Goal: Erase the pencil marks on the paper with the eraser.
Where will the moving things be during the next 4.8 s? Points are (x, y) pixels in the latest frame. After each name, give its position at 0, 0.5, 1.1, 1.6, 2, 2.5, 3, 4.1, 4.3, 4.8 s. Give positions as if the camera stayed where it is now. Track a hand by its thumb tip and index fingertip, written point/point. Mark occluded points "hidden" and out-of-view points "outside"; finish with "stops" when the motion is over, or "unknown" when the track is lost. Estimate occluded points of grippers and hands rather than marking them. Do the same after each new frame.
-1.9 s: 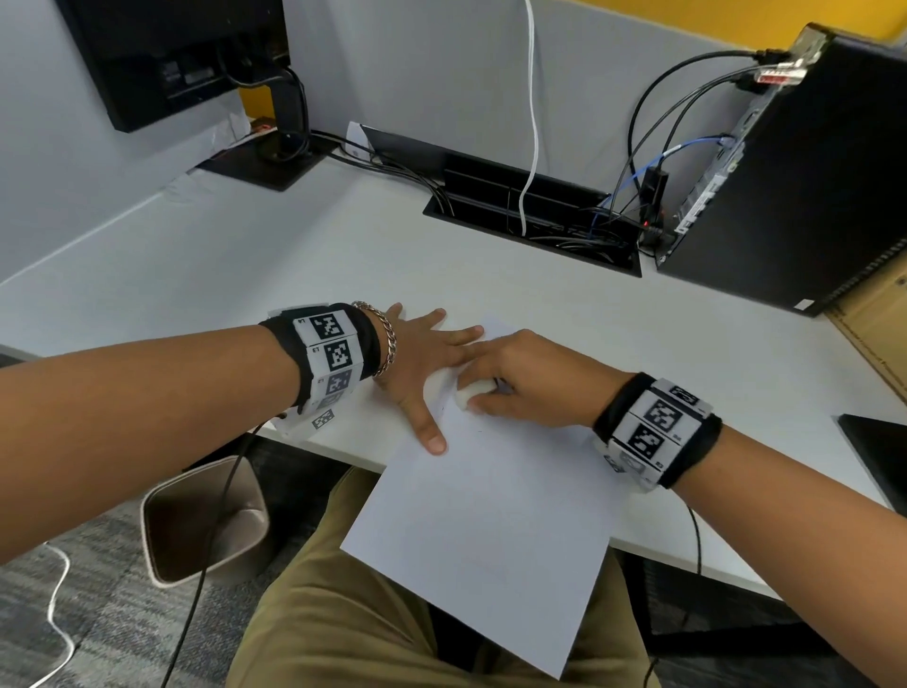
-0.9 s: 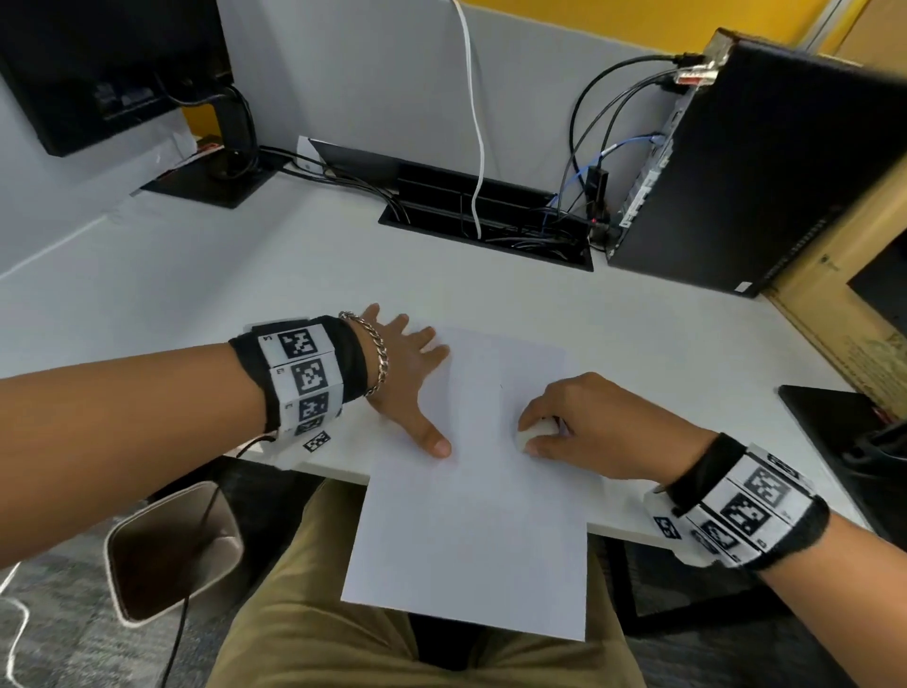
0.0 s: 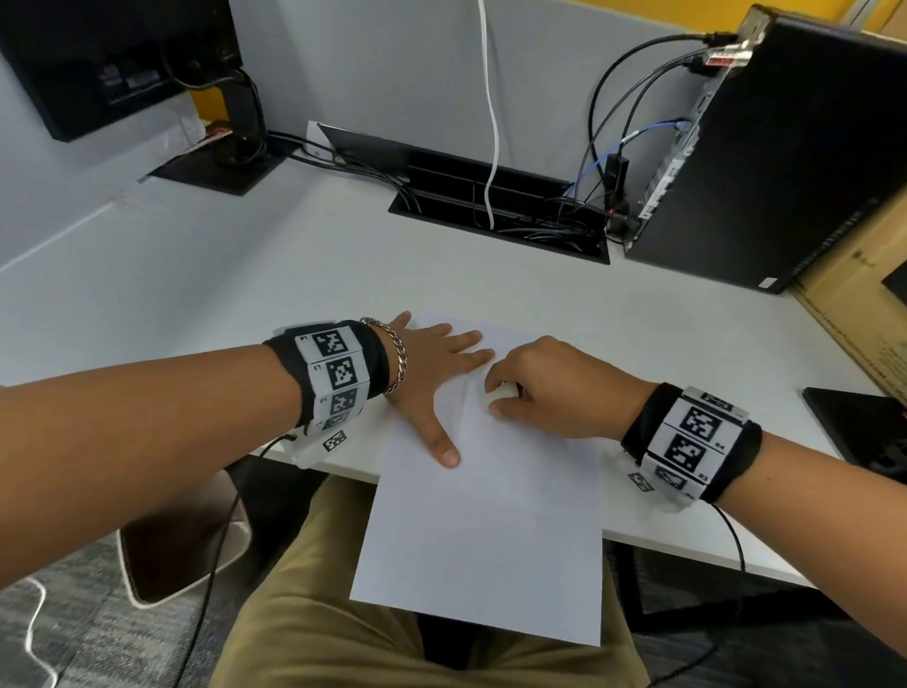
white sheet of paper: (488, 471) (487, 471) (488, 469) (488, 468) (490, 468) (516, 455) (509, 454) stops
small white eraser: (502, 394) (504, 376) (494, 415) (500, 395) (529, 405) (566, 421) (529, 399) (508, 413) (512, 402) (509, 414)
left hand: (456, 460)/(489, 347) (456, 459)/(485, 344) (455, 460)/(483, 343) (456, 460)/(482, 343) (456, 458)/(482, 341) (458, 456)/(464, 349) (472, 461)/(496, 346) stops
right hand: (493, 402)/(488, 390) (494, 383)/(490, 370) (489, 424)/(491, 416) (493, 401)/(490, 393) (517, 414)/(513, 400) (553, 425)/(555, 415) (517, 408)/(516, 393) (500, 422)/(502, 412) (508, 407)/(520, 407) (504, 418)/(524, 423)

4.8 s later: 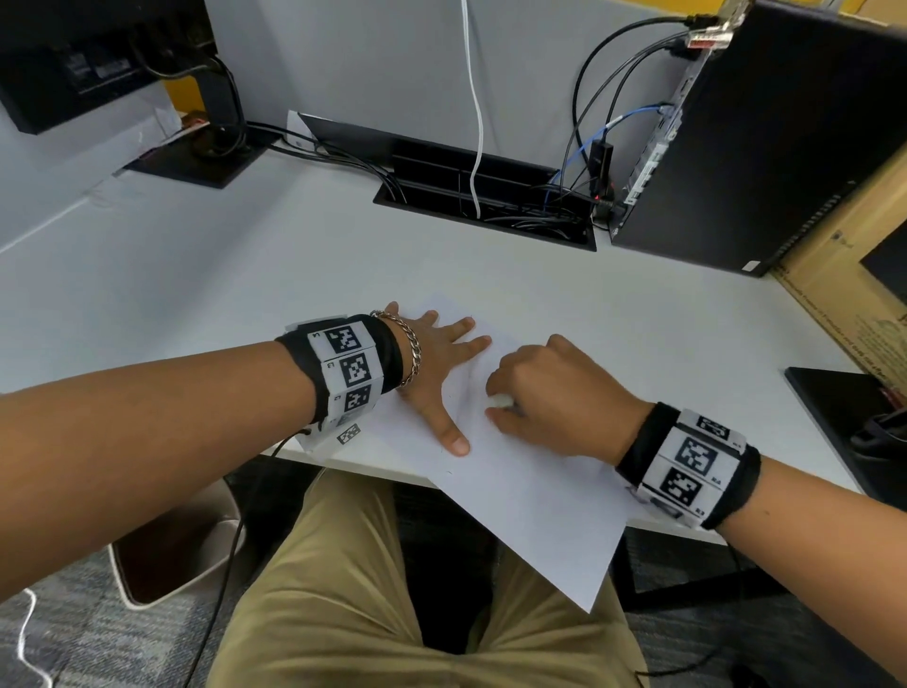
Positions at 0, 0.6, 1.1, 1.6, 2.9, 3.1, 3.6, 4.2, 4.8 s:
white sheet of paper: (500, 444) (491, 451) (455, 470) (456, 464) (456, 464) (455, 465) (456, 463) (456, 465) (488, 468)
small white eraser: (499, 401) (542, 389) (524, 415) (508, 429) (505, 380) (509, 398) (508, 373) (508, 425) (562, 428)
left hand: (465, 451)/(485, 334) (445, 449)/(485, 330) (448, 456)/(481, 347) (467, 465)/(489, 348) (469, 465)/(489, 346) (468, 465)/(489, 345) (470, 465)/(488, 345) (468, 465)/(488, 344) (435, 455)/(447, 334)
right hand: (495, 405)/(515, 410) (533, 402)/(528, 394) (516, 425)/(503, 405) (502, 439)/(489, 423) (499, 386)/(496, 375) (503, 407)/(500, 398) (500, 377)/(499, 369) (501, 428)/(500, 422) (553, 427)/(555, 417)

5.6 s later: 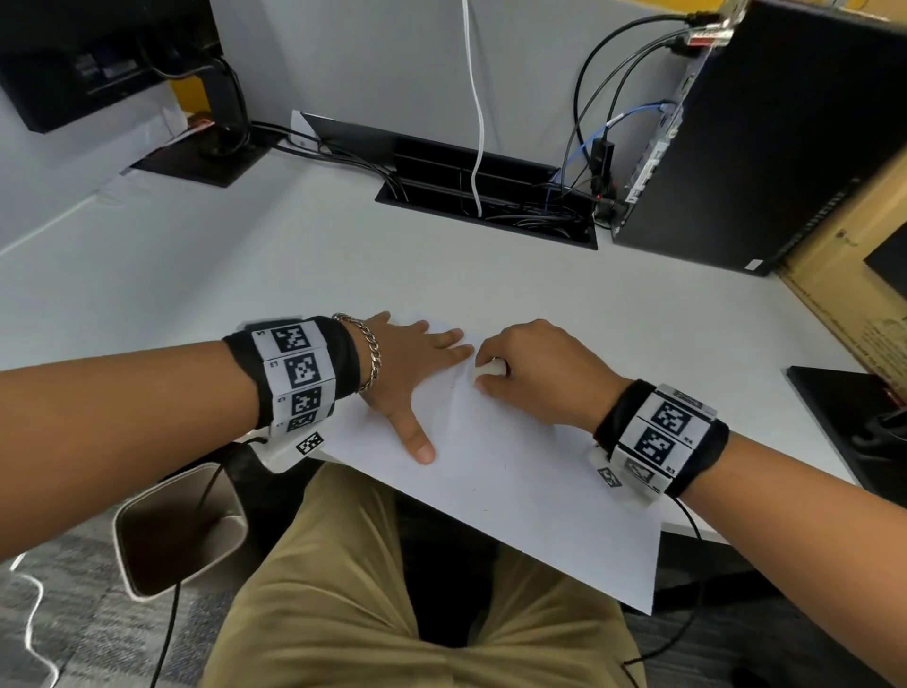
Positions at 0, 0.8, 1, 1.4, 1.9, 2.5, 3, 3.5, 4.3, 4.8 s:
white sheet of paper: (492, 451) (491, 451) (491, 452) (491, 452) (484, 456) (440, 451) (442, 457) stops
small white eraser: (490, 369) (485, 373) (474, 409) (475, 405) (537, 370) (525, 460) (530, 352) (506, 355) (494, 368) (502, 351)
left hand: (431, 456)/(467, 342) (432, 458)/(469, 342) (431, 458)/(468, 342) (431, 457)/(468, 342) (422, 452)/(469, 339) (386, 384)/(447, 293) (468, 429)/(483, 322) (477, 429)/(486, 322) stops
right hand: (481, 379)/(477, 366) (477, 376)/(481, 373) (471, 415)/(481, 415) (474, 412)/(488, 413) (527, 380)/(526, 378) (509, 469)/(510, 461) (514, 362)/(517, 351) (495, 360)/(497, 354) (488, 373)/(492, 365) (492, 355)/(494, 345)

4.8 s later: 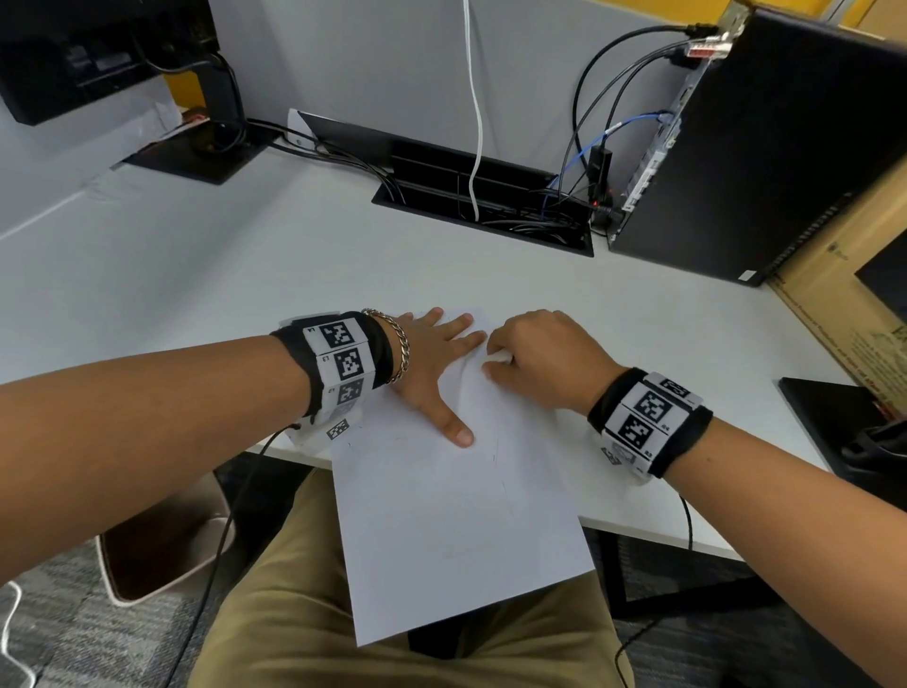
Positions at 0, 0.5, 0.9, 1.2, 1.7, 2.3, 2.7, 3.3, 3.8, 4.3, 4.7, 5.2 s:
white sheet of paper: (439, 462) (432, 452) (429, 435) stops
small white eraser: (497, 357) (521, 404) (517, 376) (501, 387) (507, 370) (506, 394) (507, 384) (515, 395) (517, 409) (531, 397) (506, 406) (526, 395)
left hand: (469, 439)/(479, 330) (465, 434)/(489, 317) (467, 448)/(484, 338) (467, 450)/(486, 339) (467, 450)/(487, 340) (468, 449)/(488, 339) (467, 450)/(487, 340) (468, 449)/(486, 339) (469, 452)/(494, 346) stops
right hand: (487, 361)/(489, 351) (510, 414)/(507, 402) (502, 385)/(501, 372) (492, 396)/(488, 380) (499, 378)/(494, 363) (500, 400)/(499, 394) (499, 390)/(495, 379) (503, 402)/(506, 391) (509, 411)/(513, 401) (522, 397)/(534, 400) (501, 405)/(528, 418) (515, 397)/(526, 396)

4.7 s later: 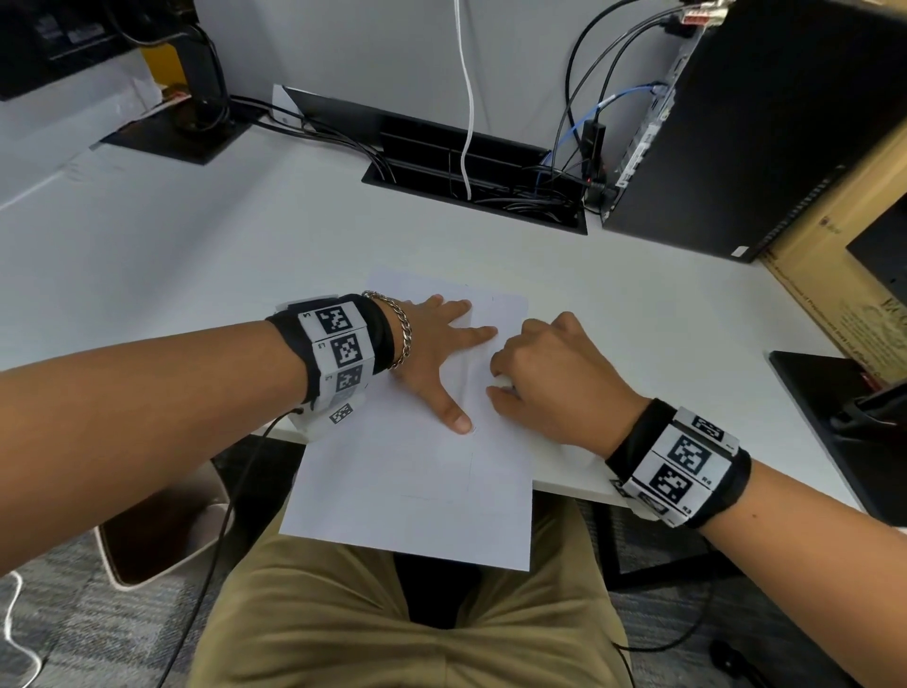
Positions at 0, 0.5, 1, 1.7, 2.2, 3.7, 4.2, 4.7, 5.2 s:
small white eraser: (502, 383) (521, 371) (530, 405) (530, 370) (506, 394) (533, 356) (524, 351) (524, 341) (531, 355)
left hand: (466, 428)/(488, 325) (466, 428)/(488, 324) (488, 439)/(500, 327) stops
right hand: (496, 382)/(524, 395) (510, 374)/(521, 373) (517, 408)/(516, 391) (521, 372)/(527, 371) (500, 398)/(517, 403) (521, 365)/(518, 355) (515, 359)/(515, 347) (512, 348)/(512, 341) (520, 363)/(520, 352)

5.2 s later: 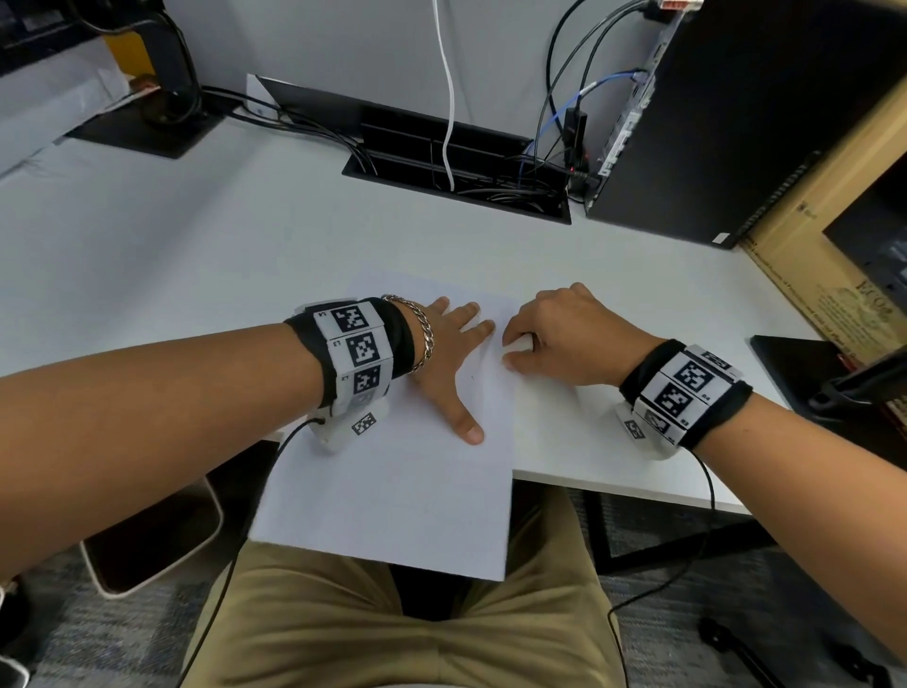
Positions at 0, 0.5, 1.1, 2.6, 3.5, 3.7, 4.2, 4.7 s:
white sheet of paper: (407, 418) (415, 417) (413, 418) (415, 401) (427, 395) stops
small white eraser: (517, 346) (515, 339) (530, 347) (489, 400) (500, 389) (497, 398) (496, 394) (484, 413)
left hand: (478, 436)/(488, 319) (480, 433)/(492, 319) (483, 432)/(491, 317) (460, 445)/(488, 341) (452, 439)/(487, 340) stops
right hand: (507, 355)/(507, 344) (505, 348)/(505, 336) (513, 357)/(513, 347) (483, 405)/(491, 400) (488, 395)/(489, 383) (485, 403)/(490, 393) (483, 399)/(495, 394) (477, 416)/(489, 414)

